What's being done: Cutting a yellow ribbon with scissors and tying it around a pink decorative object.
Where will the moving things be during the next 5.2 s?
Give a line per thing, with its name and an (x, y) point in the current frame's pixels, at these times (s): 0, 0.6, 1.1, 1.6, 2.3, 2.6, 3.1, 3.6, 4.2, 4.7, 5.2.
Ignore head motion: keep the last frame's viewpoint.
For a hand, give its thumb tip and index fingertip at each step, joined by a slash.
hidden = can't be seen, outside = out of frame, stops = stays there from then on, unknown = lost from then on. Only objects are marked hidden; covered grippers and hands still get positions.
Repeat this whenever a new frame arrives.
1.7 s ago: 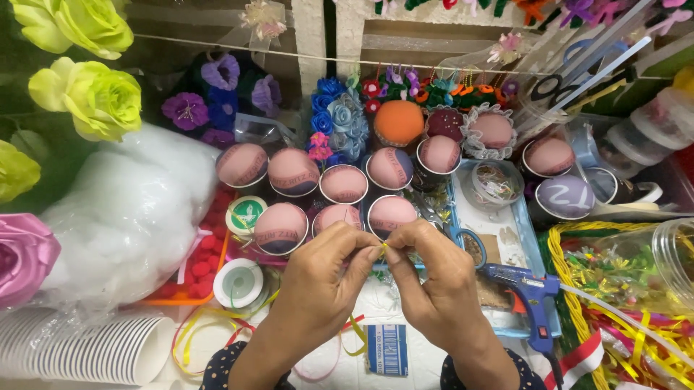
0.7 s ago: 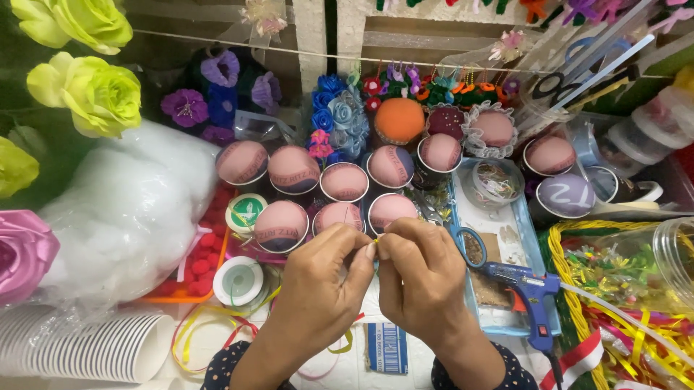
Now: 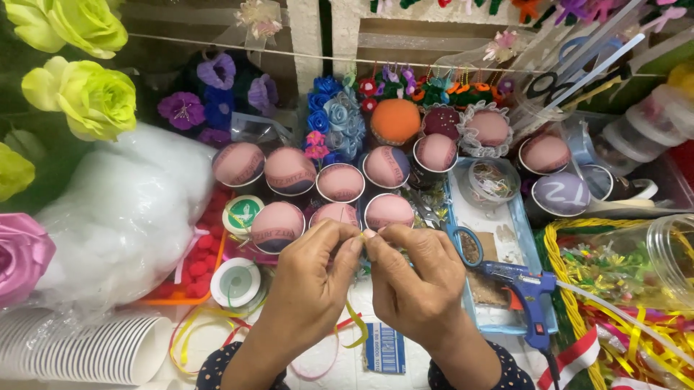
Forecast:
thin yellow ribbon: (361, 235) (375, 244) (376, 243) (370, 244) (335, 307) (348, 269) (350, 255) (349, 258) (349, 261) (309, 261) (232, 254)
sewing needle with white thread: hidden (374, 236) hidden hidden hidden (369, 239) (362, 226) (361, 226) (364, 232) (362, 244) (479, 213)
left hand: (357, 240)/(363, 244) (370, 246)/(372, 250) (370, 252)/(375, 251) (364, 251)/(367, 256) (356, 239)/(366, 246) (353, 234)/(367, 238) (346, 230)/(363, 228) (346, 229)/(361, 226) (350, 231)/(362, 233) (303, 213)/(318, 219) (194, 201)/(210, 205)
right hand: (382, 245)/(369, 235) (383, 246)/(380, 245) (387, 242)/(389, 247) (382, 248)/(376, 244) (377, 248)/(371, 241) (389, 250)/(381, 237) (376, 255)/(367, 235) (371, 254)/(359, 236) (385, 250)/(374, 224) (377, 255)/(367, 267) (498, 222)/(483, 230)

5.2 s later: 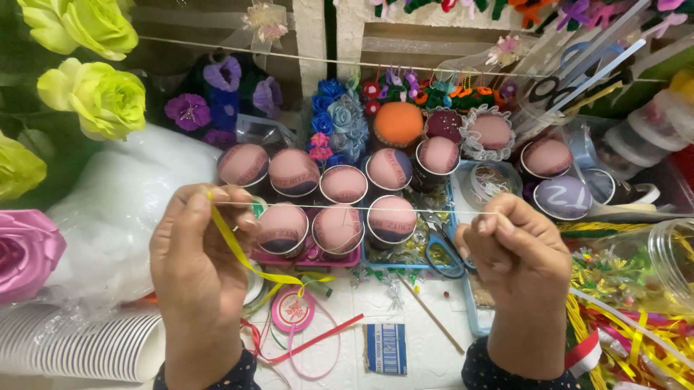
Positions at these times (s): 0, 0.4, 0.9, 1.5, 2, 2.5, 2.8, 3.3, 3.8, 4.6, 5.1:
thin yellow ribbon: (239, 251) (215, 249) (347, 340) (264, 268) (215, 265) (230, 259) (274, 290) (338, 347) (337, 341) (356, 341) (355, 334)
sewing needle with white thread: (483, 213) (515, 207) (388, 260) (393, 234) (425, 219) (482, 200) (557, 186) (384, 262) (389, 261) (402, 254) (412, 244)
left hand: (203, 198)/(219, 203) (177, 197)/(195, 204) (381, 263)/(384, 277) (251, 216)/(261, 227) (167, 209)/(184, 223) (200, 203)/(211, 213) (261, 201)/(273, 207) (385, 274)/(384, 288) (385, 266)/(383, 281) (394, 268)/(395, 278) (393, 267)/(397, 275)
right hand: (501, 222)/(486, 229) (545, 209)/(533, 210) (395, 257)/(392, 262) (413, 240)/(401, 250) (443, 224)/(429, 234) (497, 202)/(484, 210) (572, 193)/(556, 195) (393, 260)/(390, 264) (398, 256)/(401, 265) (412, 237)/(417, 243) (428, 217)/(429, 227)

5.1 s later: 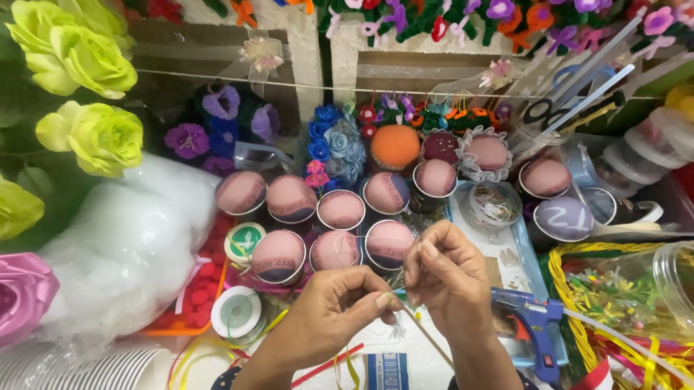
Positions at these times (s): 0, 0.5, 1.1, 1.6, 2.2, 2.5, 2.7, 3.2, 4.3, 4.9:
thin yellow ribbon: (352, 370) (338, 351) (367, 293) (350, 292) (354, 285) (360, 275) (364, 268) (379, 271) (370, 281) (368, 288)
sewing needle with white thread: (409, 273) (412, 260) (411, 240) (405, 245) (394, 235) (384, 236) (387, 236) hidden (393, 238) (389, 244)
left hand: (390, 298)/(394, 306) (380, 287)/(387, 297) (385, 247)/(396, 258) (370, 243)/(381, 251) (371, 242)/(382, 251) (371, 236)/(383, 242) (370, 234)/(383, 242) (378, 241)/(391, 235) (384, 245)/(392, 254) (387, 248)/(394, 260)
right hand: (425, 246)/(426, 256) (431, 244)/(430, 251) (424, 241)/(420, 236) (419, 252)/(414, 246) (404, 238)/(402, 239) (394, 242)/(392, 243) (398, 243)/(396, 238) (385, 255)/(376, 255) (406, 240)/(394, 233) (396, 248)/(396, 247)

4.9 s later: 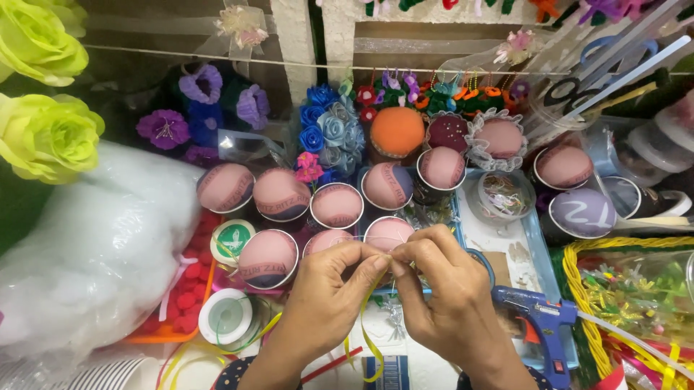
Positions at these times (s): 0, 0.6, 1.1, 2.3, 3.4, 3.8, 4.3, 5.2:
thin yellow ribbon: (365, 303) (391, 259) (382, 256) (367, 277) (360, 291) (385, 261) (392, 268) (366, 318)
left hand: (386, 259)/(394, 270) (388, 268)/(396, 269) (376, 264)/(380, 275) (366, 246)/(381, 255) (375, 253)/(379, 263) (387, 262)/(387, 269) (391, 276)/(392, 275) (373, 265)/(381, 279)
right hand: (397, 261)/(397, 260) (405, 255)/(404, 256) (398, 259)/(392, 260) (400, 276)/(385, 253) (398, 269)/(386, 250) (398, 263)/(392, 260) (402, 262)/(401, 269) (394, 264)/(389, 263)

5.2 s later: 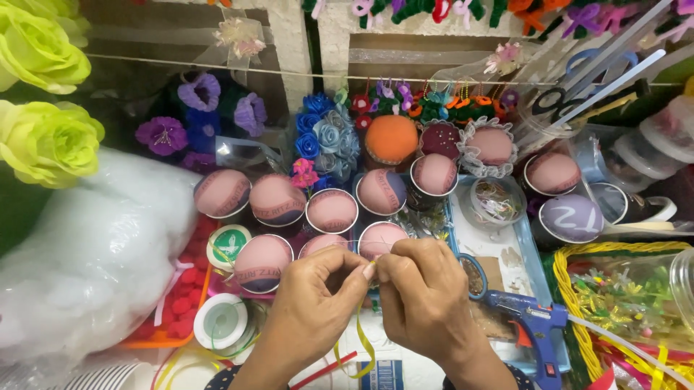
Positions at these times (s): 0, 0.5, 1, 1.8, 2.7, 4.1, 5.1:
thin yellow ribbon: (360, 320) (353, 299) (354, 289) (361, 326) (373, 333) (388, 326) (390, 327)
sewing needle with white thread: hidden (371, 254) (374, 244) (379, 257) (390, 259) (390, 251) (398, 250)
left hand: (367, 268)/(374, 282) (368, 258)/(371, 270) (362, 248)/(371, 260) (366, 264)/(372, 268) (377, 270)/(384, 275) (379, 268)/(388, 274) (385, 272)/(389, 278)
right hand: (387, 266)/(383, 265) (382, 272)/(376, 264) (399, 265)/(387, 249) (400, 263)/(384, 261) (410, 263)/(395, 260) (419, 253)/(404, 247) (421, 255)/(409, 248)

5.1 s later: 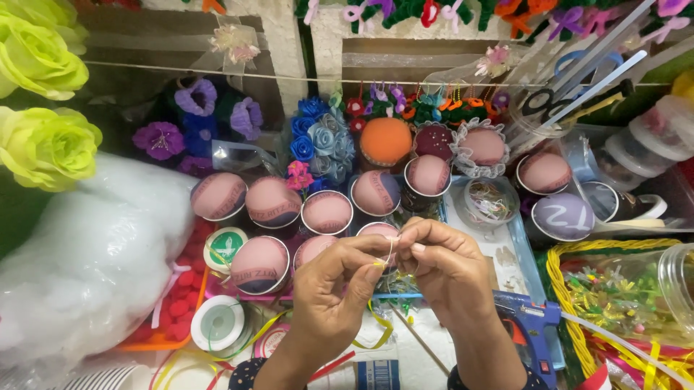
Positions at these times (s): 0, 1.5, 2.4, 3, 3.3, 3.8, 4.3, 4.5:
thin yellow ribbon: (382, 321) (369, 327) (364, 284) (365, 278) (362, 275) (364, 276) (369, 276) (370, 276)
sewing needle with white thread: (391, 248) (380, 257) (386, 247) (382, 250) (393, 252) (380, 255) stops
left hand: (376, 267)/(381, 274) (372, 255)/(377, 267) (359, 249)/(374, 256) (359, 244)/(375, 250) (362, 241)/(368, 254) (363, 243)/(377, 257) stops
right hand: (414, 253)/(402, 245) (398, 265)/(385, 263) (391, 264)/(404, 207) (393, 259)/(391, 259) (406, 260)/(406, 266) (396, 266)/(388, 265) stops

